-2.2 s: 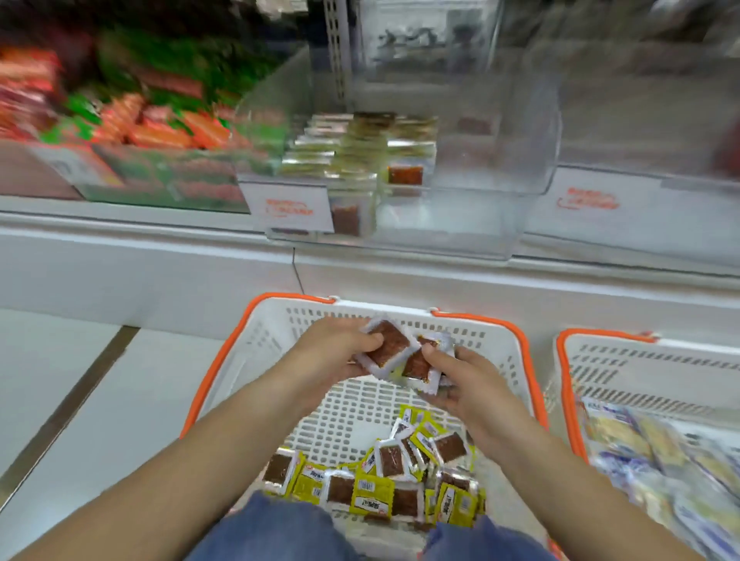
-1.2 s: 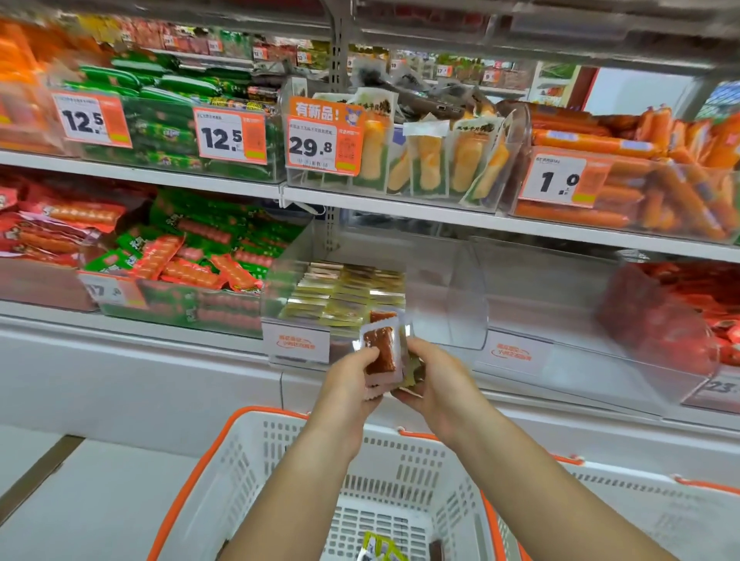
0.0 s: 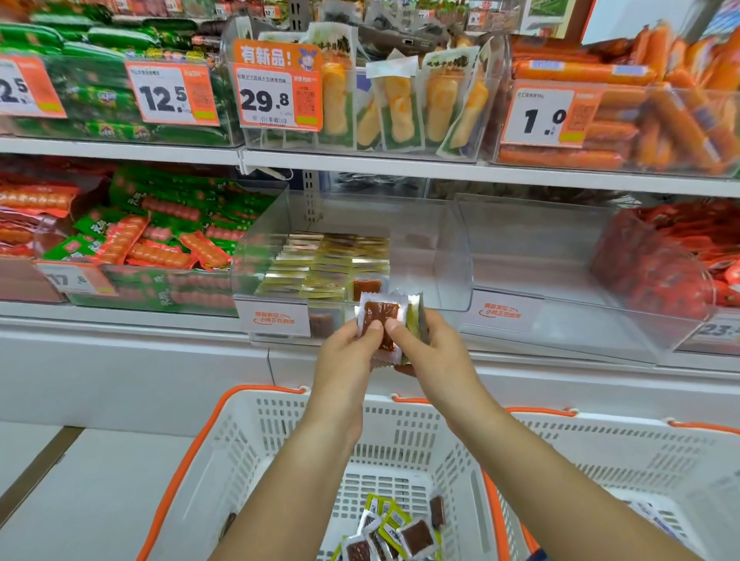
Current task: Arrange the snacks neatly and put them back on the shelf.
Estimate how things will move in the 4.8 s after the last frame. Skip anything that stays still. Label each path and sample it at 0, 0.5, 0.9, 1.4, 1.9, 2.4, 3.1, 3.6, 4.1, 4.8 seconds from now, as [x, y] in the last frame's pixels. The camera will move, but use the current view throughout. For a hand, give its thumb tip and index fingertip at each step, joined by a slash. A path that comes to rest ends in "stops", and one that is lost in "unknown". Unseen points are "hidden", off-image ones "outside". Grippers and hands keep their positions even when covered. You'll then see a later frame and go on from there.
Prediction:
stack of brown snack packets with yellow backs: [385, 324] [381, 292] [375, 291] [373, 295] [370, 298] stops
stack of brown snack packets with yellow backs: hidden hidden hidden hidden hidden hidden hidden outside [342, 506] [339, 497]
left hand: [380, 322]/[399, 319] [374, 295]/[389, 287] [313, 295]/[295, 278] [315, 300]/[297, 278] [314, 301]/[299, 278] [358, 396]/[357, 386] outside/[275, 537] outside [331, 484]/[334, 478] [331, 472]/[334, 468]
right hand: [388, 317]/[387, 312] [375, 288]/[376, 288] [370, 293]/[384, 289] [367, 307]/[384, 297] [359, 298]/[383, 286] [388, 403]/[377, 404] outside outside [369, 485]/[359, 489] [350, 481]/[346, 491]

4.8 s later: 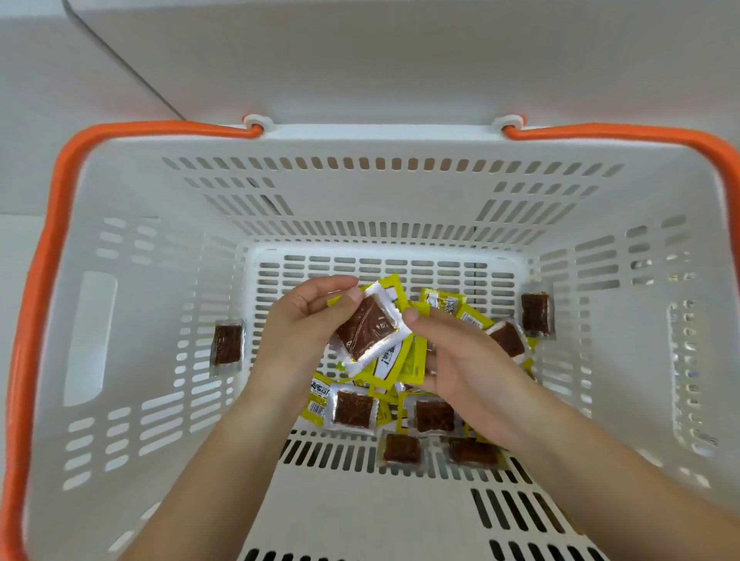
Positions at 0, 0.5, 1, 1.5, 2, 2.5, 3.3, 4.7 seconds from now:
stack of brown snack packets with yellow backs: [378, 331] [389, 328] [397, 306] [403, 329] [403, 322] [445, 316] [478, 266] hidden
left hand: [358, 293]/[363, 284] [376, 307]/[359, 303] [436, 334]/[392, 305] [401, 316]/[412, 309] [381, 309]/[397, 306] [360, 397]/[355, 365] [378, 349]/[446, 323] unknown
right hand: [397, 316]/[389, 307] [408, 314]/[396, 309] [421, 313]/[387, 289] [399, 318]/[384, 313] [406, 325]/[397, 320] [444, 314]/[445, 314] [530, 232]/[460, 238] unknown

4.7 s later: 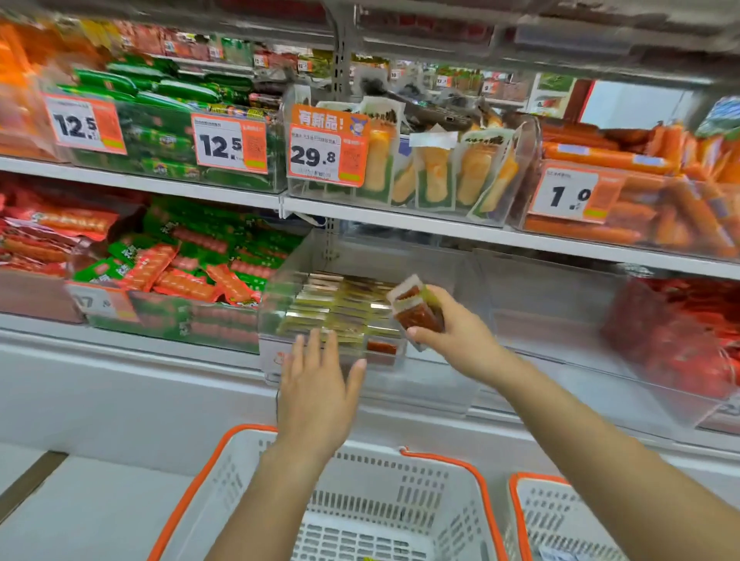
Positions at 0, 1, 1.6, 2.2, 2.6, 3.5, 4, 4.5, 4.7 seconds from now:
stack of brown snack packets with yellow backs: [415, 310] [384, 366] [381, 368] [379, 374] stops
stack of brown snack packets with yellow backs: hidden hidden hidden hidden hidden outside outside [384, 505] [407, 481]
left hand: [359, 353]/[329, 321] [346, 352]/[329, 323] [345, 357]/[329, 324] [353, 449]/[361, 444] outside outside/[357, 552] [357, 558]/outside [360, 480]/[366, 468] [410, 496]/[413, 451]
right hand: [406, 331]/[406, 292] [374, 367]/[402, 364] [386, 375]/[405, 369] [418, 433]/[412, 441] outside/[397, 560] outside/[377, 548] outside [386, 502]/[391, 501] [406, 465]/[396, 469]

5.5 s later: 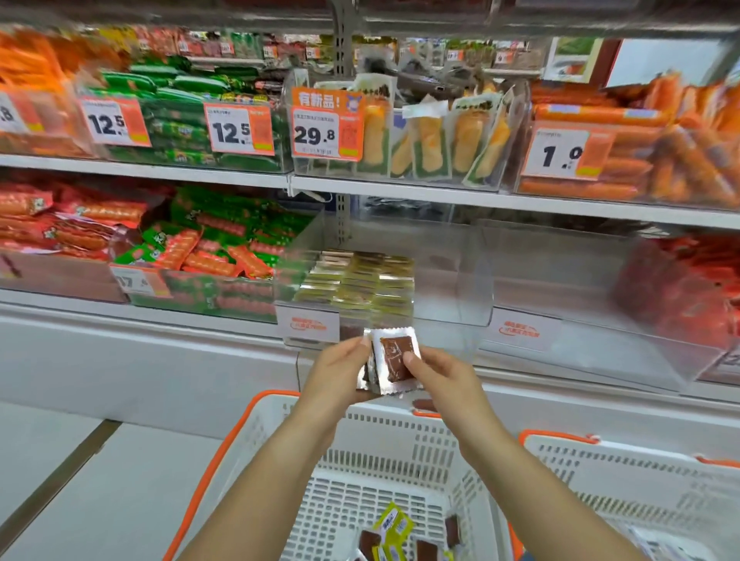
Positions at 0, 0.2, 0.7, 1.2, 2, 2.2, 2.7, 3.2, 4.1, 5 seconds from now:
stack of brown snack packets with yellow backs: [393, 360] [398, 352] [403, 303] [397, 313] [389, 334] stops
left hand: [371, 338]/[395, 344] [394, 338]/[408, 337] [362, 313]/[343, 291] [357, 313]/[344, 290] [357, 318]/[345, 291] [356, 320]/[344, 291] [357, 320]/[345, 291] [357, 319]/[344, 290] [347, 316]/[347, 295] [348, 306]/[351, 303]
right hand: [403, 353]/[397, 352] [406, 349]/[392, 358] [402, 295]/[400, 284] [394, 303]/[389, 305] [386, 332]/[397, 326] [400, 316]/[412, 321] [371, 314]/[409, 329] [387, 283]/[414, 307] [425, 258]/[433, 290] [413, 238]/[416, 261]

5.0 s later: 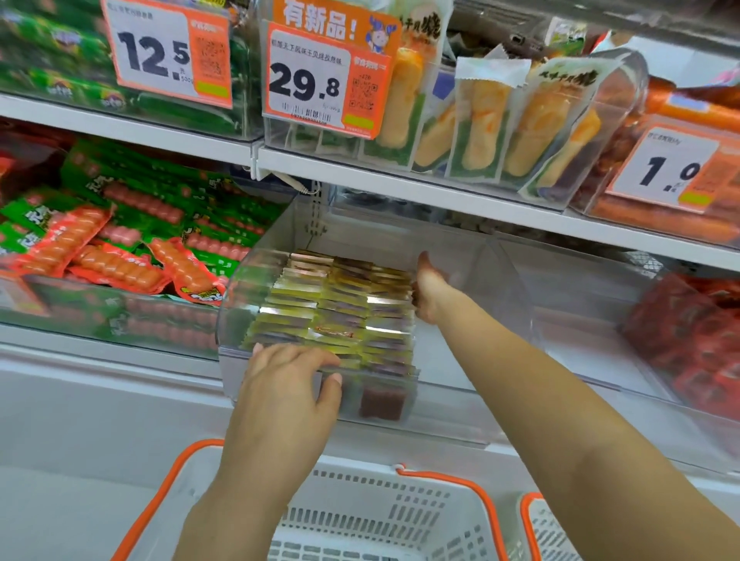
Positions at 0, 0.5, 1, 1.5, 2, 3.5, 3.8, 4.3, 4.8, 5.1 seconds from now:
left hand: [337, 364]/[340, 355] [400, 481]/[400, 461] outside outside outside outside outside outside outside outside
right hand: [418, 251]/[414, 278] [438, 510]/[423, 532] outside outside outside outside outside outside outside outside

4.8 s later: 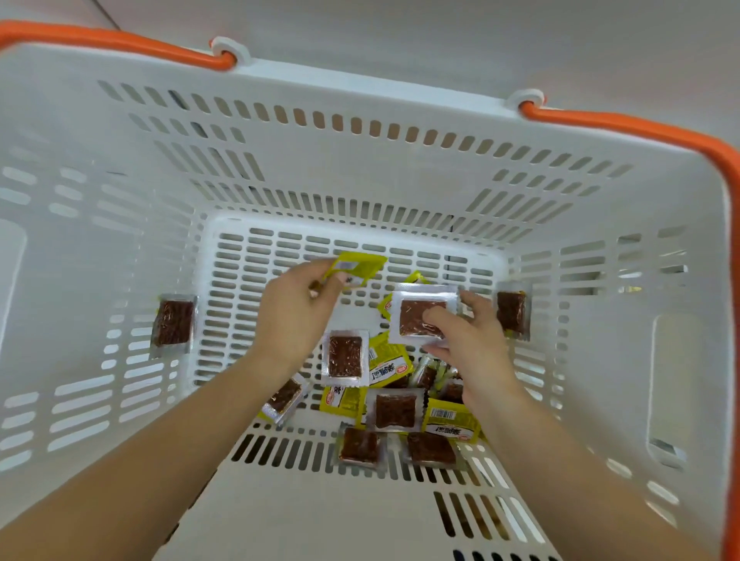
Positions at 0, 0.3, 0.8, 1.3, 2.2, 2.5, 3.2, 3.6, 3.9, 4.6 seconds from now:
stack of brown snack packets with yellow backs: [423, 316] [407, 322] [451, 304] [460, 301] [395, 315] hidden hidden hidden hidden hidden
left hand: [342, 269]/[352, 262] [358, 318]/[398, 303] [367, 360]/[363, 327] [392, 390]/[385, 350] [396, 311]/[418, 237] unknown
right hand: [426, 308]/[445, 287] [426, 292]/[406, 291] [455, 297]/[473, 297] [463, 295]/[485, 295] [390, 343]/[409, 275] unknown

